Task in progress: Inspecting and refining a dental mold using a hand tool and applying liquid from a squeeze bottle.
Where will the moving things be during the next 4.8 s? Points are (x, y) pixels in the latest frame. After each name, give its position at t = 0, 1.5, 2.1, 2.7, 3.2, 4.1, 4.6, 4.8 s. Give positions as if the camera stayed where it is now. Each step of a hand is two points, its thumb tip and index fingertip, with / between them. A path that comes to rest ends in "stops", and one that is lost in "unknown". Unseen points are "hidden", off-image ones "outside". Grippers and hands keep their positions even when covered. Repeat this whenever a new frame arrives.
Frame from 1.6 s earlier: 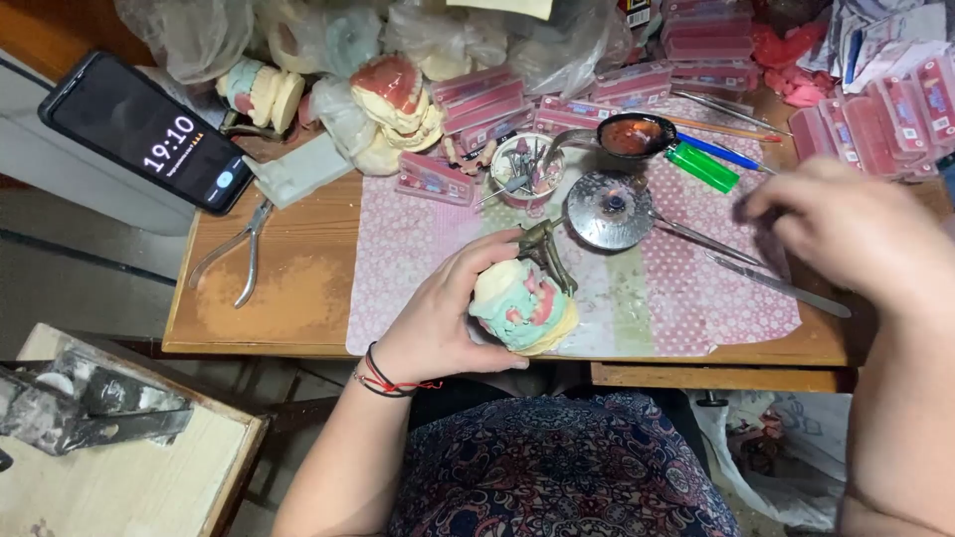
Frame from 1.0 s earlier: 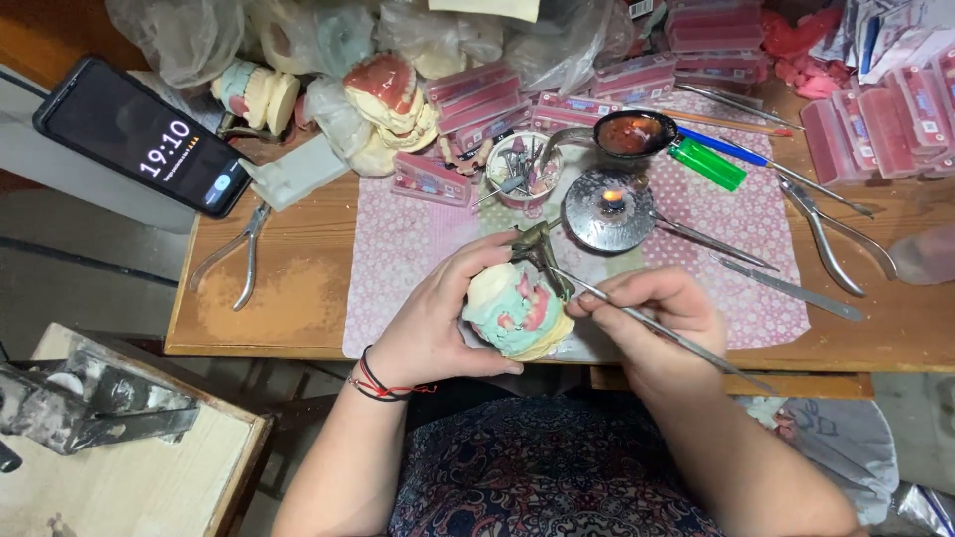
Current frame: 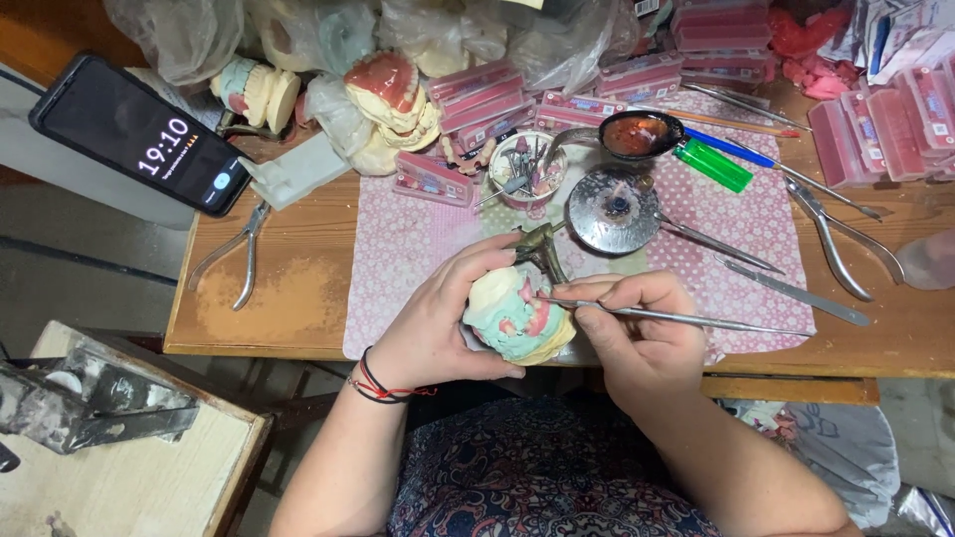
long double-ended metal wax spatula: (671, 316) (679, 305) (706, 308) (699, 314) (696, 310) (693, 301) (694, 324) (693, 321)
left hand: (524, 376)/(513, 255) (529, 375)/(515, 255) (530, 377)/(509, 249) (534, 371)/(492, 255) stops
right hand: (588, 312)/(611, 305) (586, 304)/(608, 302) (601, 317)/(630, 312) (609, 315)/(640, 311) (602, 308)/(631, 304) (599, 311)/(629, 302) (593, 316)/(622, 314) (592, 315)/(622, 313)

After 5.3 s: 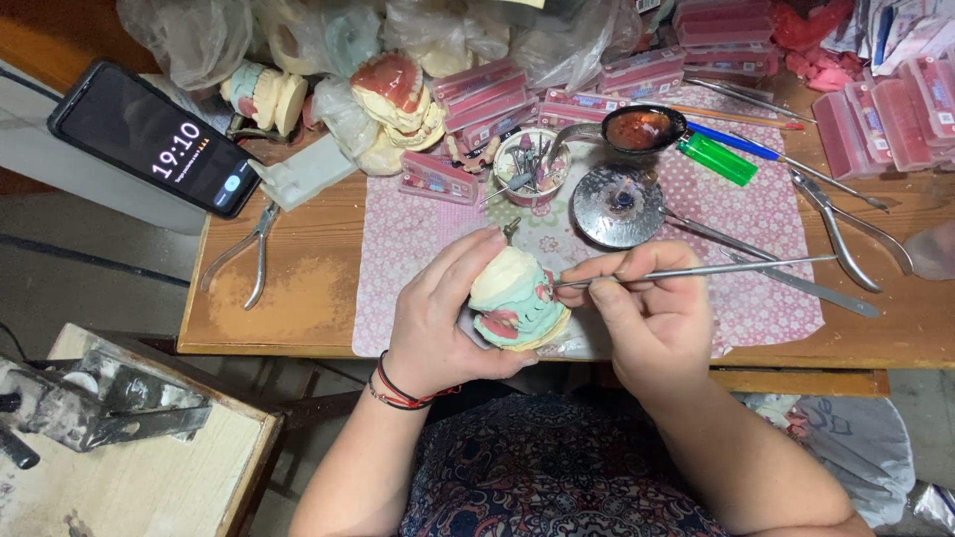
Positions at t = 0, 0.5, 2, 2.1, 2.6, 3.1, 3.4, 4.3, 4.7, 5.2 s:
teal and cream dental mold on metal articulator: (516, 300) (519, 302) (534, 279) (534, 277) stops
left hand: (539, 351)/(500, 242) (544, 356)/(505, 240) (572, 332)/(502, 235) (572, 331)/(502, 234) (573, 329)/(508, 231) (570, 330)/(508, 230) (571, 329)/(508, 230) (567, 332)/(508, 230) stops
right hand: (600, 283)/(629, 276) (608, 286)/(635, 279) (620, 258)/(648, 257) (620, 257)/(645, 256) (616, 256)/(642, 254) (617, 254)/(642, 250) (614, 261)/(640, 258) (613, 265)/(641, 267) (615, 260)/(641, 260) (617, 270)/(647, 270)

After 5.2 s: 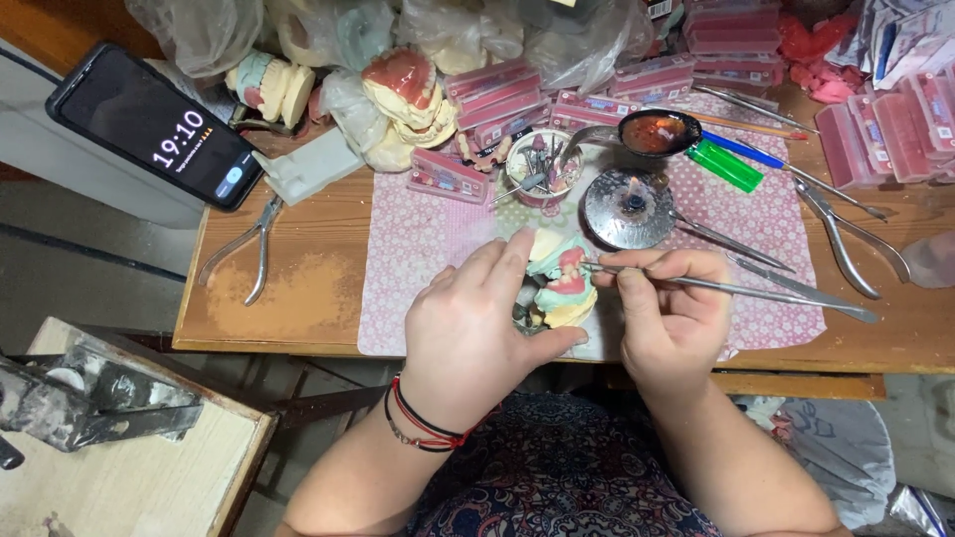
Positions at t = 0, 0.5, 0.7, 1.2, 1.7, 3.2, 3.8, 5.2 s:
long double-ended metal wax spatula: (722, 286) (715, 295) (715, 291) (717, 295) (712, 308) (700, 310) (690, 330) (708, 264)
right hand: (630, 274)/(662, 275) (619, 275)/(646, 277) (619, 276)/(644, 277) (627, 278)/(653, 281) (621, 282)/(643, 285) (608, 287)/(636, 289) (607, 294)/(625, 298) (621, 267)/(647, 264)

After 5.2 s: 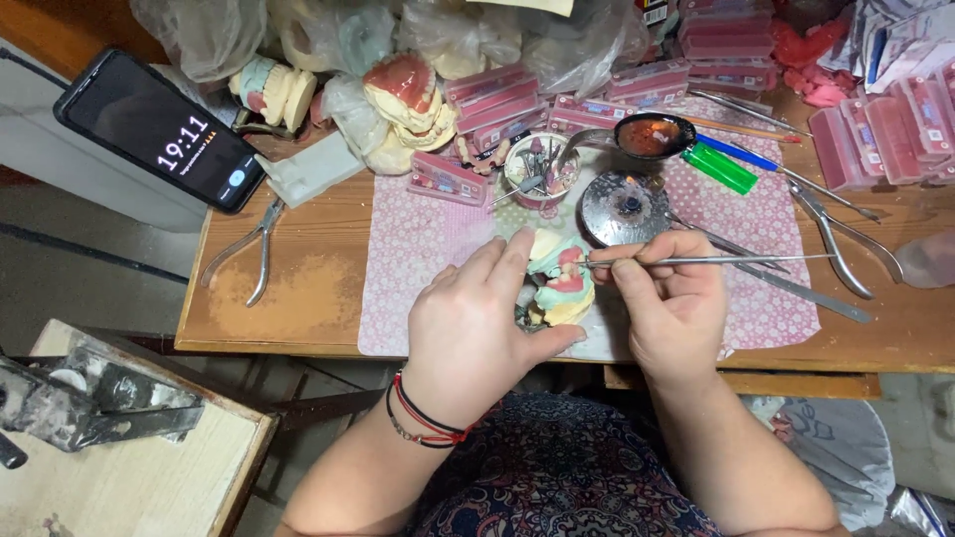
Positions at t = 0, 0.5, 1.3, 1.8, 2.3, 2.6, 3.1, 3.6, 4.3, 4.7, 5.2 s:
long double-ended metal wax spatula: (707, 260) (769, 252) (730, 268) (736, 268) (841, 159) (787, 54) (767, 242) (682, 336) (670, 352) (680, 348) (681, 341)
left hand: (574, 337)/(527, 233) (573, 334)/(527, 236) (574, 334)/(526, 235) (571, 336)/(521, 234) (574, 346)/(519, 236) (571, 346)/(513, 238) (566, 347)/(511, 236) stops
right hand: (622, 264)/(647, 260) (679, 260)/(701, 256) (654, 268)/(678, 269) (661, 269)/(684, 277) (757, 157)/(788, 154) (714, 102)/(724, 92) (675, 236)/(705, 235) (606, 311)/(632, 313) (590, 315)/(612, 317) (598, 317)/(619, 319) (600, 318)/(625, 318)

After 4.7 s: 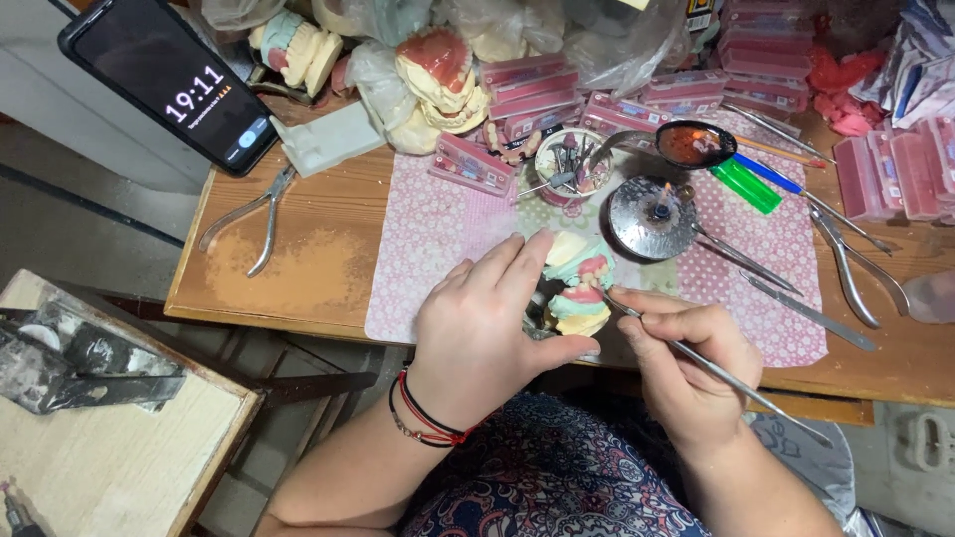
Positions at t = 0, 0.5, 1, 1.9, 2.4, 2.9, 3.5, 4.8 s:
teal and cream dental mold on metal articulator: (573, 285) (570, 285) (567, 284) (566, 285) (567, 286) (570, 289) (555, 306) (554, 297)
long double-ended metal wax spatula: (712, 367) (713, 360) (704, 373) (697, 372) (691, 371) (702, 342) (860, 125) (712, 309)
left hand: (600, 348)/(548, 233) (597, 349)/(543, 235) (600, 350)/(541, 234) (595, 351)/(540, 234) (594, 349)/(539, 237) (594, 354)/(540, 237) (552, 357)/(533, 245) (556, 360)/(538, 259)
right hand: (627, 327)/(650, 332) (628, 328)/(656, 331) (613, 328)/(634, 334) (607, 332)/(625, 337) (596, 329)/(610, 334) (614, 317)/(633, 320) (770, 137)/(808, 113) (630, 292)/(651, 290)

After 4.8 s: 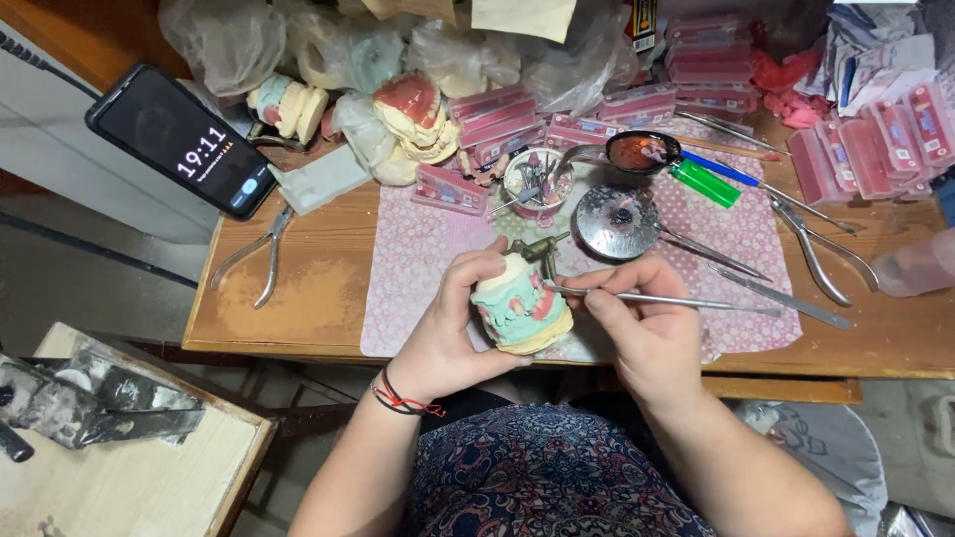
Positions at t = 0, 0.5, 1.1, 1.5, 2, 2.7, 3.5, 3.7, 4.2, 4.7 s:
long double-ended metal wax spatula: (664, 300) (663, 306) (668, 311) (668, 311) (663, 319) (649, 325) (644, 368) (645, 362) (640, 356) (633, 375)
right hand: (590, 291)/(609, 288) (578, 296)/(600, 295) (576, 303)/(597, 301) (581, 305)/(605, 305) (580, 314)/(604, 313) (580, 323)/(602, 319) (564, 346)/(582, 344) (570, 346)/(591, 343) (576, 348)/(595, 341) (563, 353)/(582, 351)

